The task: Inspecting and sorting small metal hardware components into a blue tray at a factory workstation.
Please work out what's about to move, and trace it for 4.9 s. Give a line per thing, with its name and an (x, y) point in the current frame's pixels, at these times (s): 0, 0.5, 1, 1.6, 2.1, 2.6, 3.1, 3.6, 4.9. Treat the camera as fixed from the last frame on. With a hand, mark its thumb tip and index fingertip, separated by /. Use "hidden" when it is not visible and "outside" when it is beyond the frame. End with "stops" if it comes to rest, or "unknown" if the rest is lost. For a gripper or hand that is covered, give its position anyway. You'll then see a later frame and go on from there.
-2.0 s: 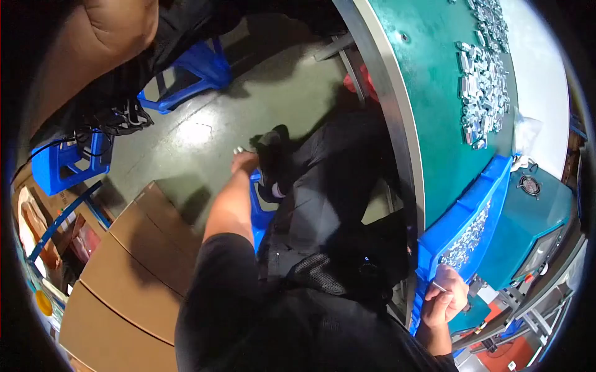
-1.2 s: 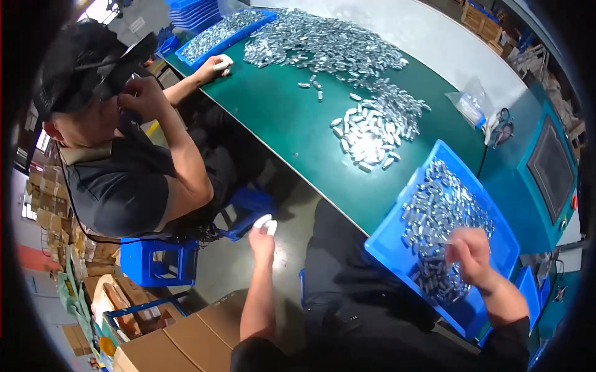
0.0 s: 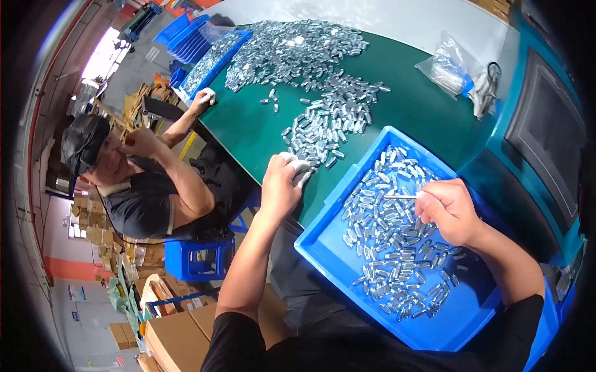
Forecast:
thin metal gauge pin: (401, 197) (423, 184) (421, 178) (404, 191) (410, 196) (411, 179) (399, 185) (401, 178) (413, 204)
small silver metal sleeve: hidden (357, 149) (394, 173) (389, 191) (397, 196) hidden hidden hidden hidden
small silver metal sleeve: hidden hidden hidden hidden hidden hidden hidden (377, 175) (400, 206)
left hand: (306, 175)/(307, 165) (364, 156)/(366, 137) (394, 170)/(397, 160) (392, 190)/(391, 183) (403, 204)/(401, 189) (409, 226)/(417, 206) (319, 149)/(316, 138) (375, 180)/(380, 169) (412, 216)/(413, 198)
right hand: (423, 194)/(425, 214) (436, 184)/(434, 208) (438, 175)/(438, 200) (414, 195)/(421, 201) (413, 189)/(419, 223) (433, 181)/(433, 201) (421, 188)/(420, 205) (419, 179)/(423, 195) (421, 196)/(427, 223)

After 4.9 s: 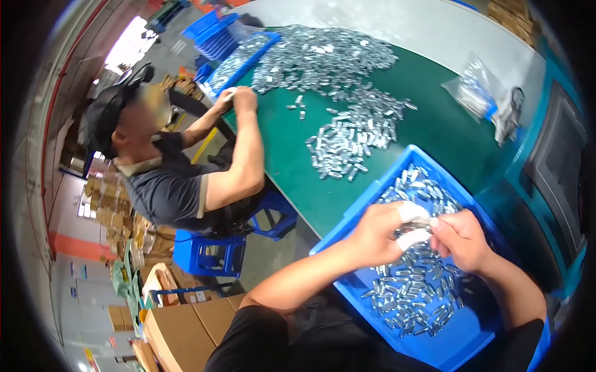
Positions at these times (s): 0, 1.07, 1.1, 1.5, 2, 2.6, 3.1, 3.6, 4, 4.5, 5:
thin metal gauge pin: (426, 224) (423, 203) (429, 202) (424, 215) (428, 216) (420, 233) (419, 241) (408, 233) (408, 230) (432, 202) (439, 218)
small silver metal sleeve: hidden (363, 166) (380, 177) (404, 212) (409, 215) (408, 233) (409, 240) hidden hidden hidden hidden
small silver metal sleeve: hidden hidden hidden hidden hidden hidden hidden hidden hidden (410, 195) (426, 217)
left hand: (424, 236)/(427, 218) (366, 169)/(370, 159) (381, 180)/(386, 169) (406, 215)/(412, 205) (413, 219)/(418, 207) (417, 239)/(417, 232) (413, 246)/(416, 237) (350, 232)/(353, 222) (349, 175)/(352, 164) (412, 192)/(415, 188) (432, 223)/(429, 217)
right hand: (435, 217)/(438, 244) (447, 205)/(444, 226) (450, 204)/(446, 225) (440, 212)/(444, 230) (443, 214)/(446, 233) (426, 234)/(430, 242) (422, 237)/(427, 258) (431, 232)/(436, 251) (429, 232)/(431, 248) (448, 200)/(447, 224) (440, 219)/(446, 228)

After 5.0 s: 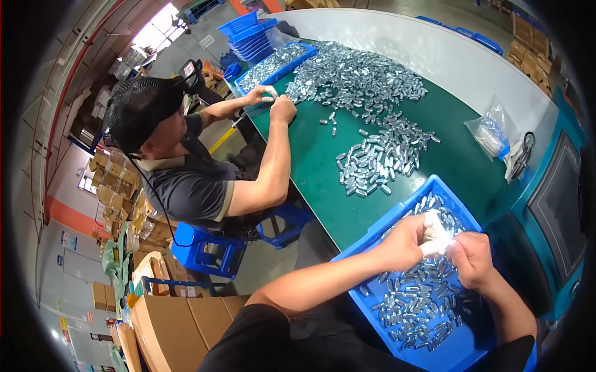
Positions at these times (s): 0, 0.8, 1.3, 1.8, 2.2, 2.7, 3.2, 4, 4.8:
thin metal gauge pin: (451, 241) (437, 232) (441, 226) (444, 227) (441, 229) (442, 244) (438, 247) (426, 236) (445, 232)
small silver metal sleeve: hidden hidden hidden (423, 219) (422, 221) (430, 241) (429, 248) hidden hidden
left hand: (445, 245)/(442, 239) (383, 237)/(390, 229) (402, 188)/(406, 178) (424, 223)/(429, 217) (423, 222)/(425, 213) (434, 246)/(434, 239) (434, 255)/(436, 242) (371, 166)/(368, 162) (431, 228)/(432, 221)
right hand: (452, 241)/(456, 251) (458, 233)/(455, 255) (460, 229)/(455, 249) (460, 229)/(458, 249) (457, 231)/(457, 249) (448, 246)/(453, 254) (443, 245)/(444, 270) (445, 239)/(446, 254) (458, 231)/(456, 250)

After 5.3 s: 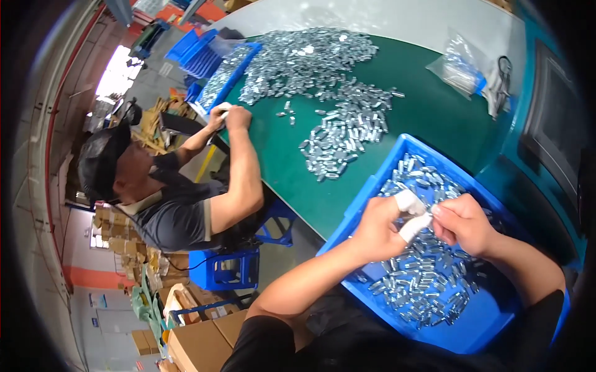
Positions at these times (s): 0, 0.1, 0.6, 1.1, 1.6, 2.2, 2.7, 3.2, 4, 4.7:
thin metal gauge pin: (431, 213) (429, 214) (414, 208) (408, 210) (420, 190) (420, 211) (425, 209) (422, 192) (422, 184) (423, 185)
small silver metal sleeve: hidden hidden hidden hidden (402, 189) (409, 211) (409, 209) hidden hidden hidden
left hand: (426, 220)/(422, 212) (428, 219)/(426, 209) (366, 195)/(368, 182) (354, 127)/(348, 117) (402, 191)/(401, 180) (418, 220)/(418, 212) (417, 210)/(417, 205) (397, 183)/(395, 190) (355, 95)/(347, 84) (399, 184)/(410, 173)
right hand: (435, 208)/(441, 236) (432, 208)/(439, 236) (434, 209)/(445, 224) (431, 212)/(440, 225) (436, 190)/(443, 208) (424, 209)/(430, 238) (433, 211)/(441, 224) (443, 194)/(451, 210) (443, 188)/(451, 203) (444, 186)/(446, 206)

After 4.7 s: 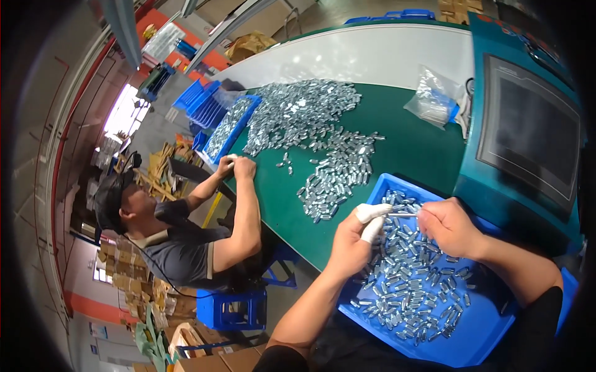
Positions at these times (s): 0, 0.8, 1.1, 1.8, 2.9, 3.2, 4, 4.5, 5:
thin metal gauge pin: (403, 215) (418, 231) (419, 235) (408, 209) (406, 209) (402, 217) (415, 238) (411, 212) (406, 218)
small silver metal sleeve: (381, 216) (405, 234) (409, 237) hidden hidden hidden hidden hidden hidden
small silver metal sleeve: hidden hidden hidden hidden (379, 213) (379, 219) (404, 239) hidden hidden
left hand: (382, 218)/(391, 207) (413, 236)/(412, 229) (412, 238)/(410, 233) (417, 276)/(418, 269) (377, 220)/(375, 207) (380, 224)/(382, 212) (412, 243)/(411, 232) (411, 268)/(412, 261) (340, 207)/(337, 200)
right hand: (422, 212)/(427, 230) (420, 228)/(430, 249) (420, 223)/(431, 248) (425, 208)/(429, 224) (424, 207)/(428, 228) (420, 214)/(428, 232) (416, 236)/(429, 255) (428, 209)/(436, 227) (423, 215)/(429, 232)

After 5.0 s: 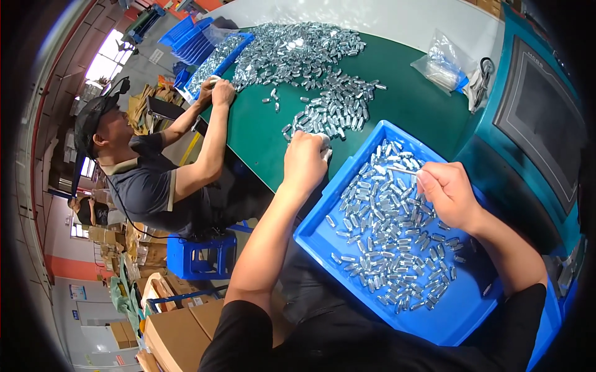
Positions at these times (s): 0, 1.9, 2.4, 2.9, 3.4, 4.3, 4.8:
thin metal gauge pin: (403, 170) (418, 157) (401, 176) (407, 171) (408, 173) (412, 178) (411, 191)
small silver metal sleeve: hidden hidden hidden (381, 163) (384, 170) (388, 178) (395, 189)
left hand: (327, 150)/(325, 142) (390, 196)/(390, 192) (311, 164)/(314, 154) (379, 164)/(383, 152) (385, 171)/(389, 164) (394, 179)/(395, 172) (394, 186)/(393, 185)
right hand: (423, 170)/(425, 190) (437, 157)/(436, 184) (423, 176)/(426, 196) (428, 172)/(430, 194) (428, 172)/(433, 194) (430, 174)/(438, 193) (423, 193)/(428, 196)

